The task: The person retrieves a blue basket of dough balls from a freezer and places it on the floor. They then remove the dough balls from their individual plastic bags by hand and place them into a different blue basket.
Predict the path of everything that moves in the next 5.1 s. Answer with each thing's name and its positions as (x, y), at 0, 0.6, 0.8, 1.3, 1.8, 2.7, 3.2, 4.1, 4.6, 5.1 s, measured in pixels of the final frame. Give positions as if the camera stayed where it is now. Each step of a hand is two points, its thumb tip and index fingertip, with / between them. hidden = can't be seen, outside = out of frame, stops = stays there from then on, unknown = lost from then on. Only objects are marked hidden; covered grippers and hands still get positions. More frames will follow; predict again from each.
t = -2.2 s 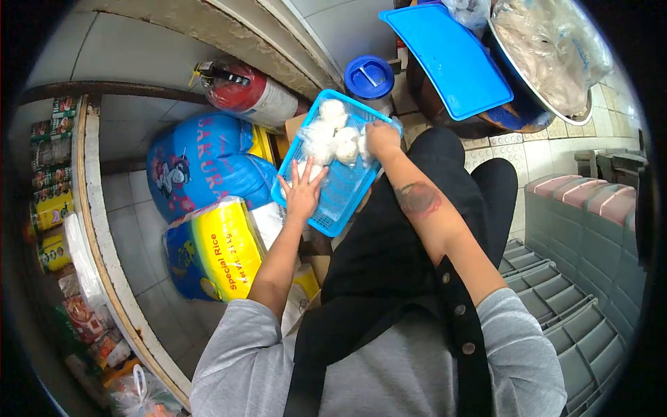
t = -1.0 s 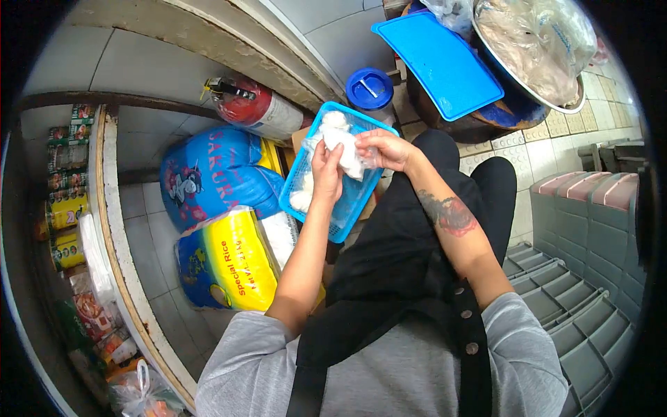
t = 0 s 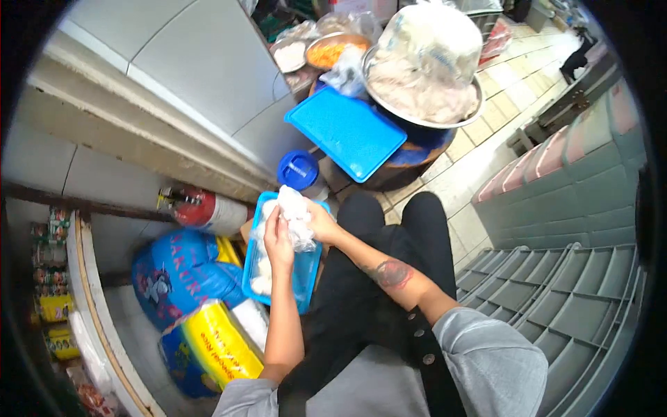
small plastic bag of white dough pieces: (295, 212) (348, 117) stops
large plastic bag of dough balls: (432, 44) (432, 44) (434, 36) (445, 34) (441, 40) (442, 38) (452, 41) (455, 41) (439, 41) (440, 39)
left hand: (281, 219)/(279, 208) (303, 255)/(301, 243) (308, 247)/(306, 235) (380, 127)/(382, 113) (438, 2)/outside outside (453, 13)/(450, 20) (423, 43)/(417, 19) (427, 54)/(448, 39) (434, 68)/(435, 37)
right hand: (294, 221)/(289, 201) (398, 90)/(405, 80) (445, 54)/(458, 36) (423, 107)/(423, 96) (420, 125)/(424, 111) (420, 125)/(427, 112) (466, 32)/(467, 20) (510, 54)/(513, 65) (460, 37)/(452, 23) (456, 44)/(463, 20)

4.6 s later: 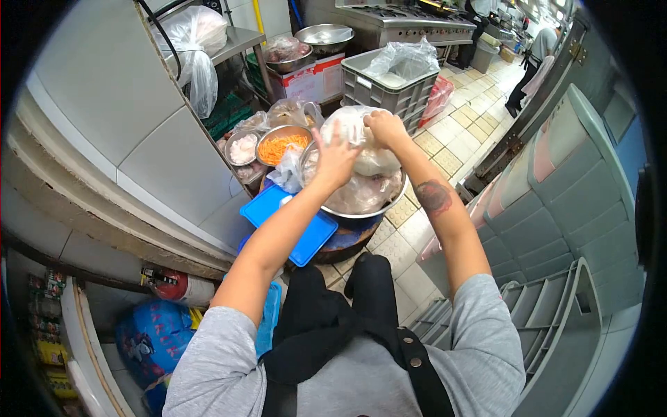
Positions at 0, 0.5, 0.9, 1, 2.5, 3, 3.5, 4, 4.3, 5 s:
bagged white dough balls: hidden hidden (369, 158) (364, 163) (304, 250) (298, 289) (270, 290) (268, 318) (243, 344) (254, 346)
left hand: (345, 161)/(363, 145) (348, 178)/(349, 149) (375, 180)/(357, 144) (368, 180)/(349, 146) (325, 260)/(316, 232) (322, 292)/(311, 278) (268, 284)/(273, 283) (276, 324)/(268, 311) (247, 340)/(249, 343) (259, 351)/(248, 340)
right hand: (377, 135)/(371, 122) (374, 143)/(381, 117) (386, 170)/(391, 135) (379, 179)/(386, 142) (326, 227)/(330, 228) (322, 268)/(316, 261) (285, 297)/(287, 287) (277, 321)/(283, 317) (277, 320)/(275, 312) (286, 309)/(284, 303)

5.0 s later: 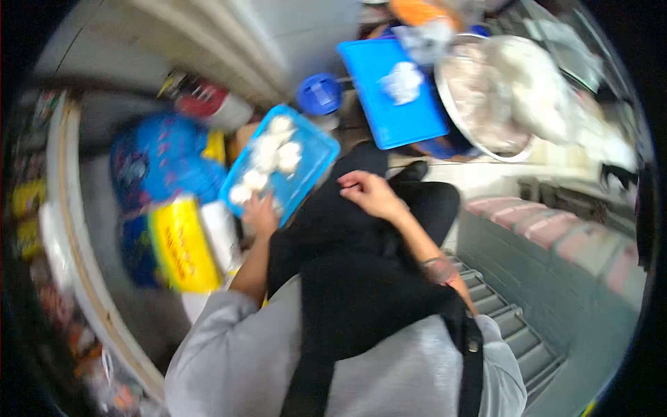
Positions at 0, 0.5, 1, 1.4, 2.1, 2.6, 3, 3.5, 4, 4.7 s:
bagged white dough balls: hidden hidden hidden (577, 112) (548, 217) (518, 201) (512, 233) (448, 184) (285, 188) (285, 197)
left hand: (273, 212)/(267, 194) (277, 211)/(271, 195) (272, 195)/(264, 183) (341, 154)/(338, 140) (411, 123)/(444, 129) (445, 188)/(463, 159) (447, 225)/(476, 194) (359, 117)/(399, 117) (284, 169)/(278, 167) (275, 197)/(276, 183)
right hand: (345, 192)/(344, 182) (576, 111)/(575, 105) (529, 72)/(541, 62) (608, 130)/(599, 121) (468, 212)/(517, 109) (469, 147)/(465, 156) (445, 160)/(438, 138) (426, 150)/(423, 136) (340, 202)/(343, 184) (354, 210)/(352, 195)

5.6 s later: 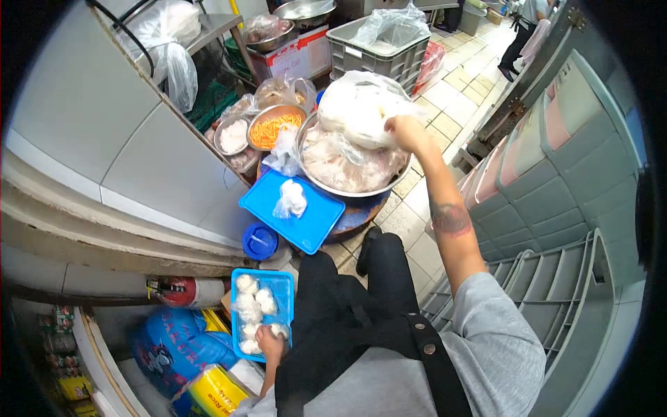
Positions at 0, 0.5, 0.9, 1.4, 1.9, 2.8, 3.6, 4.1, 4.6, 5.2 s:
bagged white dough balls: hidden hidden hidden (391, 135) (319, 243) (302, 254) (306, 253) (329, 273) (282, 241) (297, 266)
left hand: (281, 335)/(269, 327) (277, 332)/(270, 327) (275, 322)/(269, 315) (294, 260)/(286, 245) (291, 239)/(304, 214) (285, 269)/(302, 229) (326, 263)/(305, 244) (342, 287)/(334, 278) (271, 243)/(263, 230) (318, 284)/(292, 256)
right hand: (395, 132)/(389, 131) (377, 124)/(371, 120) (362, 133)/(360, 119) (411, 121)/(384, 116) (320, 220)/(320, 207) (310, 236)/(314, 231) (319, 227)/(325, 235) (316, 251)/(303, 241) (308, 222)/(296, 218) (312, 256)/(313, 269)

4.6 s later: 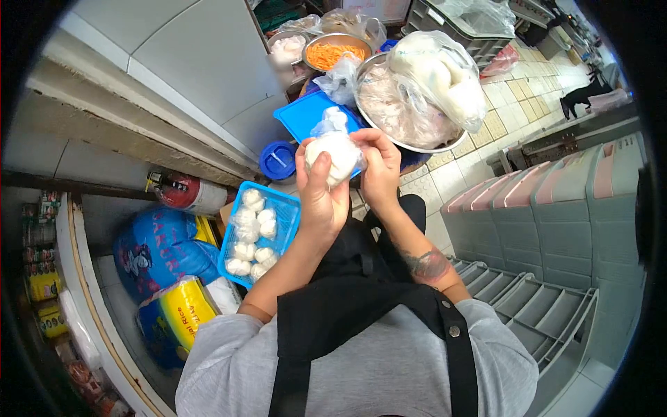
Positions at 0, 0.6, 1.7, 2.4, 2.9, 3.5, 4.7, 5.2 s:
bagged white dough balls: (332, 157) (335, 191) (318, 207) (272, 245) (274, 242) (268, 250) stops
bagged white dough balls: (267, 223) (267, 223) (267, 223) (267, 223) (267, 223) (269, 214) (286, 227) (290, 229)
left hand: (321, 154)/(312, 139) (353, 218)/(340, 176) (319, 224)/(298, 203) (276, 237)/(262, 241) (274, 236)/(259, 245) (270, 219)/(266, 208) (287, 226)/(289, 223) (282, 231)/(281, 216)
right hand: (363, 149)/(352, 139) (348, 187)/(345, 201) (328, 205)/(327, 196) (306, 245)/(302, 235) (308, 240)/(304, 235) (311, 240)/(306, 235) (330, 209)/(325, 202) (460, 109)/(461, 96)

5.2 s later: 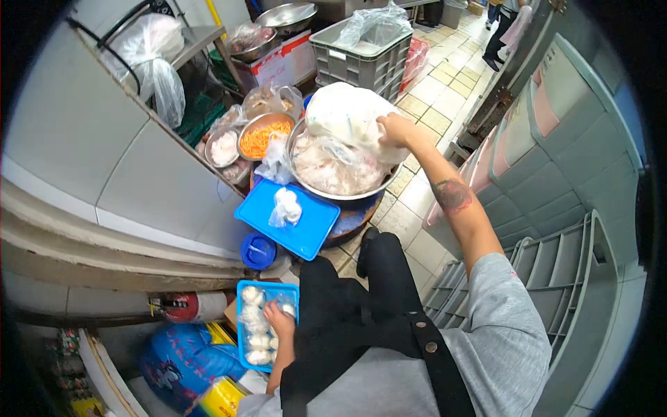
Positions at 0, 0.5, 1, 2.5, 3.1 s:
bagged white dough balls: hidden hidden (359, 190) (311, 257) (327, 260)
left hand: (282, 313)/(276, 301) (275, 309)/(269, 301) (305, 252)/(288, 233) (330, 264)/(311, 244) (336, 264)/(317, 243)
right hand: (384, 139)/(381, 125) (379, 161)/(384, 136) (376, 169)/(339, 185) (319, 234)/(324, 240) (327, 227)/(322, 218)

